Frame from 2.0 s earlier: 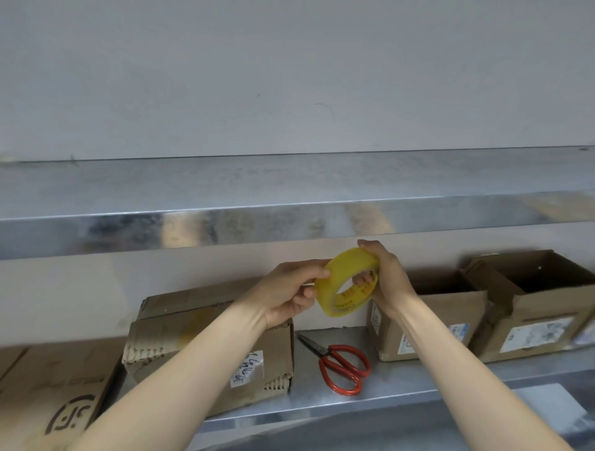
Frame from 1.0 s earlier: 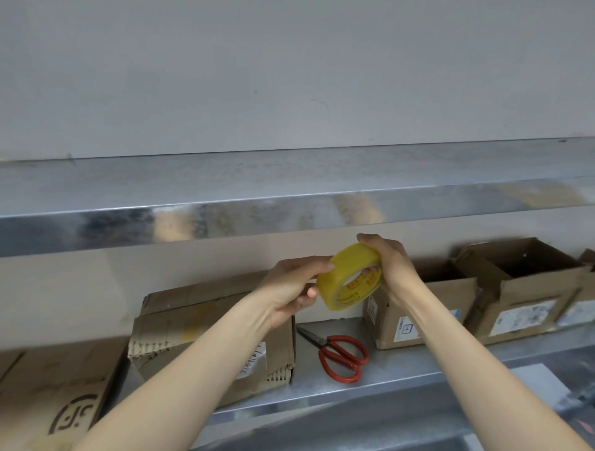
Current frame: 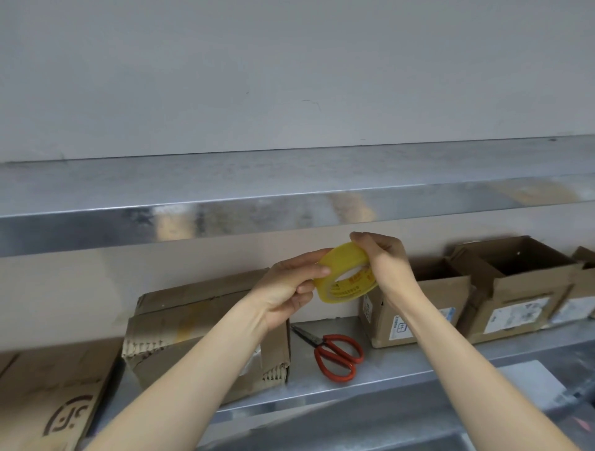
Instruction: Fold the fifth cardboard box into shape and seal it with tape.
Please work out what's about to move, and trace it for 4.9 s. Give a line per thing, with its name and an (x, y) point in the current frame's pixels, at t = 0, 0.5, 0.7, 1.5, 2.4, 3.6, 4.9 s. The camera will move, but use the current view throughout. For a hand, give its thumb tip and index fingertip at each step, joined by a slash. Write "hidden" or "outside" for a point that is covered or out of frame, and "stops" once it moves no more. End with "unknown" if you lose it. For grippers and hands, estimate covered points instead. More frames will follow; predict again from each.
yellow tape roll: (346, 272) (347, 260) (345, 263) (343, 262) (350, 260) (341, 266) (348, 277)
left hand: (331, 276)/(337, 256) (328, 249)/(323, 243) (320, 258)/(320, 256) (318, 256)/(318, 253) (326, 248)/(326, 241) (315, 237)/(312, 234) (316, 242)/(315, 250)
right hand: (351, 232)/(348, 248) (348, 225)/(358, 259) (331, 248)/(351, 268) (328, 262)/(342, 269) (338, 261)/(346, 272) (321, 269)/(338, 278) (328, 262)/(359, 280)

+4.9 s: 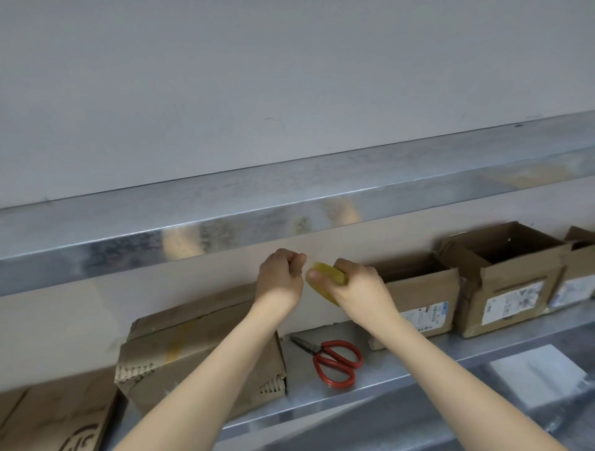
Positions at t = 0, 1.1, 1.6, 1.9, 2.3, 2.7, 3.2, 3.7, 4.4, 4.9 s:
yellow tape roll: (328, 283) (309, 330) (301, 356) (295, 363) (293, 366) (289, 367) (285, 372) (284, 375) (284, 383) (282, 384)
left hand: (297, 251)/(298, 259) (266, 244)/(261, 254) (263, 258)/(252, 254) (263, 269)/(252, 265) (258, 274)/(241, 259) (262, 273)/(239, 259) (261, 277)/(242, 265) (256, 277)/(251, 273) (242, 279)/(249, 277) (253, 291)/(260, 288)
right hand: (307, 270)/(340, 285) (287, 288)/(302, 289) (278, 310)/(282, 307) (273, 318)/(273, 300) (271, 320)/(271, 307) (274, 320)/(275, 324) (269, 324)/(274, 328) (269, 327)/(269, 328) (263, 335)/(267, 323) (269, 333)/(265, 330)

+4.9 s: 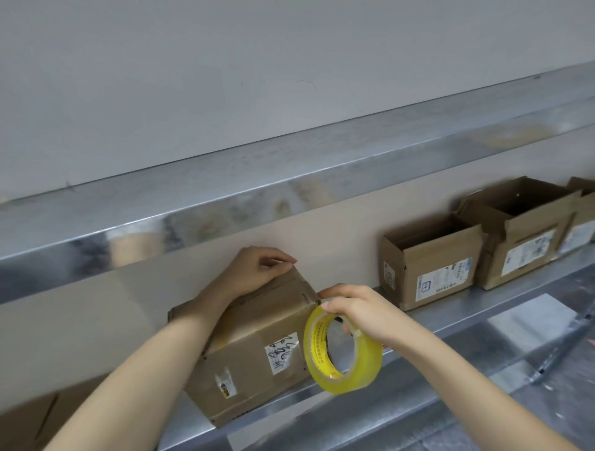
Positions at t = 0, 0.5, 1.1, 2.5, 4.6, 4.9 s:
yellow tape roll: (342, 348) (339, 348) (319, 357) (316, 352) (303, 363) (305, 364)
red-handled scissors: (369, 322) (369, 322) (369, 322) (369, 322) (379, 315) (376, 308)
closed cardboard box with handwritten label: (248, 345) (248, 345) (243, 345) (236, 337) stops
left hand: (290, 265)/(296, 262) (299, 254)/(305, 242) (314, 282)/(311, 289) (306, 265)/(288, 275) (321, 322)/(284, 276) (323, 322)/(284, 279)
right hand: (321, 301)/(315, 300) (320, 301)/(316, 304) (312, 312)/(309, 318) (292, 350)/(304, 314) (365, 327)/(361, 332) (367, 319)/(354, 324)

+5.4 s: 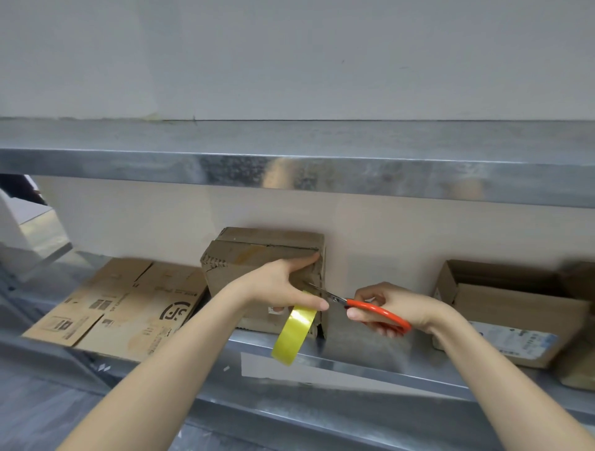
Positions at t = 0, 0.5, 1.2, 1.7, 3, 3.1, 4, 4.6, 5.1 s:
yellow tape roll: (296, 330) (288, 333) (283, 330) (279, 331) (275, 306) (268, 289) (310, 275) (308, 261) (314, 266)
red-handled scissors: (363, 308) (390, 299) (370, 333) stops
left hand: (328, 306)/(319, 252) (323, 307)/(320, 248) (319, 306)/(319, 249) (314, 311)/(325, 268) (300, 287)/(308, 254) (285, 276)/(297, 250) (294, 260)/(300, 238) (295, 271)/(310, 238) (314, 282)/(325, 251)
right hand: (340, 312)/(358, 318) (370, 301)/(382, 307) (369, 313)/(371, 322) (317, 266)/(313, 254) (304, 243)/(304, 257) (302, 232)/(298, 247) (346, 220)/(336, 248) (317, 257)/(321, 270) (314, 256)/(326, 274)

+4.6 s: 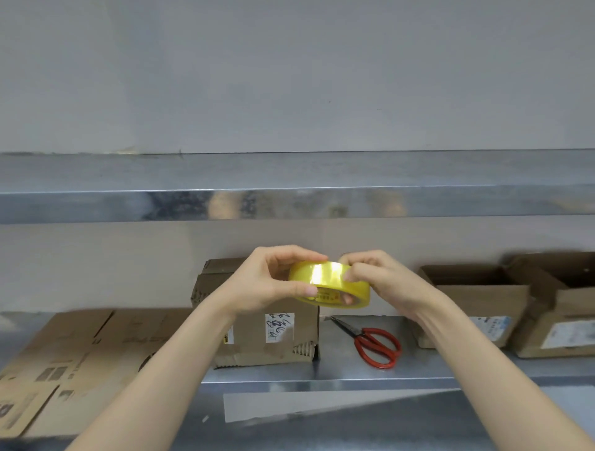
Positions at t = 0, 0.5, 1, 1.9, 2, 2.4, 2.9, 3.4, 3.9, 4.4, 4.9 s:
yellow tape roll: (329, 284) (333, 287) (343, 293) (321, 268) (318, 266) (299, 269) (272, 272) (238, 286) (246, 280) (211, 289) (246, 276)
closed cardboard box with handwritten label: (259, 312) (259, 312) (259, 312) (259, 312) (259, 312) (259, 312) (259, 312) (259, 312) (259, 312) (259, 309) (281, 312)
left hand: (317, 295)/(326, 262) (336, 303)/(343, 272) (353, 302)/(361, 271) (319, 257)/(324, 232) (309, 255)/(312, 238) (285, 250)/(285, 240) (231, 225)/(237, 225) (188, 241)/(208, 239) (206, 261)/(209, 255) (210, 254)/(213, 255) (217, 268)/(222, 272)
right hand: (342, 278)/(341, 290) (336, 278)/(339, 293) (355, 296)/(337, 295) (314, 249)/(319, 268) (310, 243)/(319, 265) (287, 240)/(304, 265) (267, 262)/(275, 269) (258, 271)/(242, 259) (249, 282)/(262, 278) (214, 338)/(232, 306) (254, 304)/(261, 296)

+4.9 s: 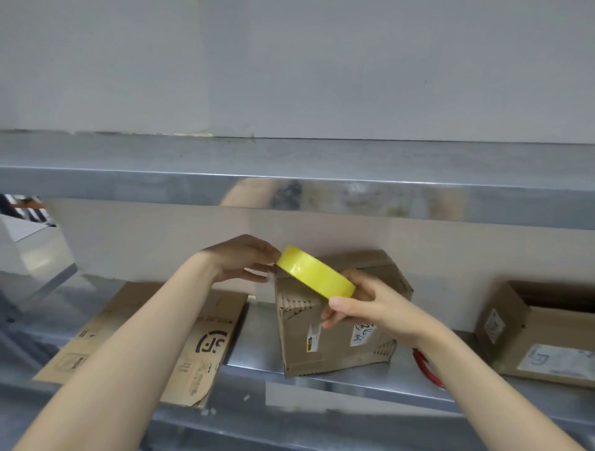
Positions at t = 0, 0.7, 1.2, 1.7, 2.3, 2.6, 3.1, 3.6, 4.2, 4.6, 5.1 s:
yellow tape roll: (316, 273) (256, 297) (258, 304) (252, 328) (254, 339) (256, 351) (252, 363) (268, 365) (286, 369) (301, 366) (306, 362)
left hand: (278, 259)/(282, 263) (257, 253)/(261, 242) (267, 252)/(264, 239) (272, 254)/(267, 235) (274, 255)/(269, 244) (272, 261)/(268, 250) (268, 261)/(264, 250) (272, 265)/(268, 257) (277, 271)/(278, 271) (289, 269)/(279, 270) (274, 267)/(284, 266)
right hand: (326, 306)/(328, 295) (244, 336)/(277, 328) (231, 316)/(278, 331) (231, 342)/(268, 347) (224, 348)/(268, 360) (227, 354)/(274, 372) (217, 366)/(267, 383) (238, 370)/(283, 386) (251, 390)/(302, 394) (282, 385)/(321, 390) (288, 379)/(325, 384)

